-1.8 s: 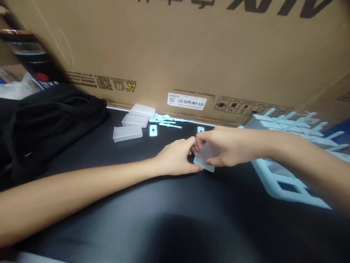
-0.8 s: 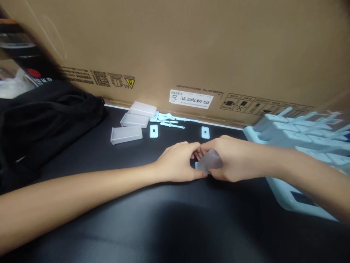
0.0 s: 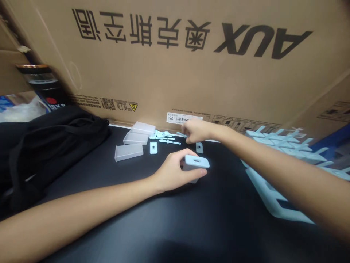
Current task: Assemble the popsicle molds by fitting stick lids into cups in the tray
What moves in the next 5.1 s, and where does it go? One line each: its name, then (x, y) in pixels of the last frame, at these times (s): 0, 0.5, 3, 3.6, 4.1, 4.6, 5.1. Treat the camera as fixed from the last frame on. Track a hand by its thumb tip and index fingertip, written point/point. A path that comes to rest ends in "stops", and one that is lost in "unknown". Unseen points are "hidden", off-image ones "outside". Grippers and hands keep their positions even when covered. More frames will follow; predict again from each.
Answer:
translucent popsicle cup: (192, 172) (194, 169) outside stops
light blue slotted lid: (197, 161) (197, 159) outside stops
light blue popsicle stick: (181, 134) (209, 152) outside stops
translucent popsicle cup: (129, 152) (129, 152) (131, 152) (189, 158) (199, 158) (198, 175) (196, 177)
light blue slotted lid: (200, 148) hidden (204, 149) (207, 166) (221, 164) (216, 180) (214, 176)
left hand: (207, 173)/(199, 163) (210, 178)/(203, 163) (136, 160)/(134, 145) (191, 168)/(190, 160) (201, 176)/(191, 154) (204, 190)/(199, 171) (193, 192)/(201, 161)
right hand: (190, 141)/(187, 137) (213, 166)/(203, 158) (207, 158)/(204, 153) (212, 170)/(207, 166) (223, 164)/(226, 164) (214, 175)/(226, 188) (217, 174)/(227, 178)

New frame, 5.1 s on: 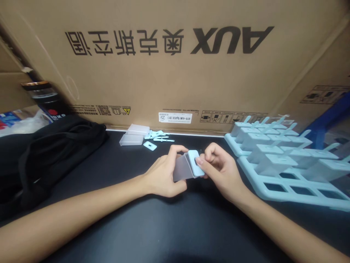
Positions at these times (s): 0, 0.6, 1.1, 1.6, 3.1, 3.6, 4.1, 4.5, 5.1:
translucent popsicle cup: (183, 167) (186, 183) (189, 188) (181, 179) (314, 171) (304, 169) stops
light blue slotted lid: (196, 163) (196, 183) (198, 188) (190, 179) (322, 161) (309, 160) stops
light blue popsicle stick: (164, 140) (164, 140) (164, 140) (214, 137) hidden (329, 148) stops
translucent popsicle cup: (131, 140) (131, 140) (131, 140) (131, 140) (131, 140) (131, 140) (132, 139) (132, 139) (158, 153)
light blue slotted lid: (150, 145) (150, 145) (150, 145) (150, 145) (150, 145) (150, 145) (150, 145) (150, 145) (177, 144)
left hand: (182, 181)/(187, 152) (198, 202)/(198, 167) (197, 205)/(197, 171) (196, 197)/(194, 169) (200, 185)/(204, 180) (200, 187)/(203, 184) (147, 152)/(151, 140) (125, 150)/(133, 138) (152, 163)/(159, 149)
right hand: (197, 160)/(208, 164) (198, 146)/(201, 156) (175, 143)/(170, 140) (211, 152)/(209, 150) (336, 151)/(336, 148) unknown

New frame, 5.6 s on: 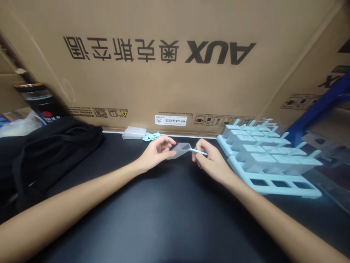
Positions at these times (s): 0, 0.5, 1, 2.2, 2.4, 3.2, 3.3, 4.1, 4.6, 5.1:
translucent popsicle cup: (180, 150) (181, 152) (175, 165) (167, 172) (170, 170) hidden hidden (167, 161) (169, 157) (177, 162)
light blue slotted lid: (197, 152) (199, 149) (193, 156) (172, 172) (175, 169) (175, 166) (176, 166) (172, 161) (175, 153) (179, 153)
light blue popsicle stick: hidden hidden hidden hidden hidden (168, 137) (169, 137) (182, 130) (194, 162) (195, 165)
light blue popsicle stick: hidden hidden hidden hidden hidden (166, 141) (167, 142) (167, 148) hidden hidden
left hand: (177, 153)/(174, 145) (177, 163)/(180, 152) (183, 179)/(178, 160) (176, 180)/(179, 170) (179, 186)/(179, 170) (177, 185)/(177, 174) (178, 182)/(176, 173) (176, 171)/(176, 162) (175, 168)/(180, 154) (177, 165)/(180, 150)
right hand: (196, 156)/(199, 156) (194, 153)/(199, 152) (192, 155)/(192, 151) (179, 161)/(179, 170) (173, 144)/(170, 142) (177, 140)/(174, 137) (178, 141)/(175, 138) (188, 126)/(190, 117) (193, 155)/(194, 144) (199, 165)/(196, 164)

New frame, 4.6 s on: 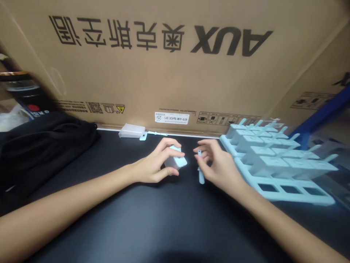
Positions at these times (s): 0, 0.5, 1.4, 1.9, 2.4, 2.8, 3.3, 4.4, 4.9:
translucent popsicle cup: (172, 161) (179, 165) (184, 168) (190, 176) (344, 196) (335, 193) (335, 193) (330, 188) (330, 188)
light blue slotted lid: (179, 156) (182, 156) (187, 161) (189, 167) outside outside outside outside outside
light blue popsicle stick: (200, 167) (201, 170) (197, 162) (200, 163) outside outside outside outside outside
light blue slotted lid: hidden hidden (180, 151) (180, 151) (184, 156) (184, 162) (182, 161) (154, 142) (153, 143)
left hand: (178, 173)/(184, 157) (180, 169)/(183, 152) (185, 177)/(184, 170) (186, 187)/(190, 173) (179, 165)/(180, 160) (174, 163)/(179, 165) (174, 162)/(179, 160) (151, 137)/(157, 134) (134, 135)/(130, 124)
right hand: (197, 157)/(198, 145) (203, 168)/(200, 167) (192, 168)/(187, 150) (189, 176)/(186, 166) (331, 188)/(346, 170) (324, 187)/(332, 174) (316, 192)/(340, 170) unknown

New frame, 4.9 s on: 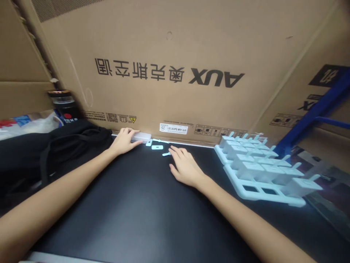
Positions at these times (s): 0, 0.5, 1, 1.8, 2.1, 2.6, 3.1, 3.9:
translucent popsicle cup: (140, 137) (141, 135) (168, 155) (172, 158) (172, 157) (171, 159) (168, 157) (168, 156)
light blue slotted lid: (157, 147) (162, 138) (175, 148) (176, 149) (175, 150) (173, 152) (170, 149) (170, 148)
light blue popsicle stick: (167, 154) (167, 154) (167, 154) (167, 154) (167, 154) (167, 154) (167, 154) (179, 130)
left hand: (142, 141)/(139, 132) (151, 136)/(144, 131) (173, 156)/(169, 139) (172, 159)/(175, 147) (173, 161)/(172, 148) (173, 162)/(172, 151) (172, 159)/(167, 152) (173, 158)/(171, 148)
right hand: (171, 165)/(168, 151) (165, 138)/(163, 141) (177, 147)/(176, 145) (175, 149)/(177, 147) (176, 149)/(176, 148) (175, 150)/(176, 150) (171, 146)/(177, 149) (178, 139)/(176, 138)

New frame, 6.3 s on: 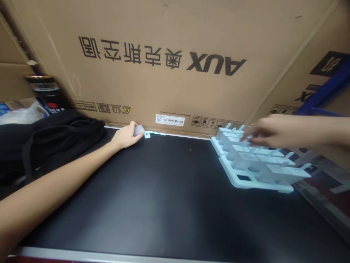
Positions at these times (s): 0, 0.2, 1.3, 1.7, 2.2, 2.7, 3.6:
translucent popsicle cup: (139, 131) (138, 128) (169, 143) (167, 144) (168, 145) (168, 144) (154, 131)
light blue slotted lid: (147, 134) (147, 134) (165, 152) (166, 153) (166, 152) (166, 152) (161, 140)
left hand: (144, 133)/(137, 128) (143, 129)/(136, 123) (168, 156)/(173, 137) (168, 156)/(171, 144) (168, 155)/(169, 147) (168, 156)/(167, 148) (162, 141)/(163, 136)
right hand: (241, 136)/(243, 137) (187, 147)/(184, 146) (171, 141)/(169, 132) (169, 144)/(166, 135) (170, 145)/(167, 137) (172, 144)/(165, 136) (167, 141)/(165, 137)

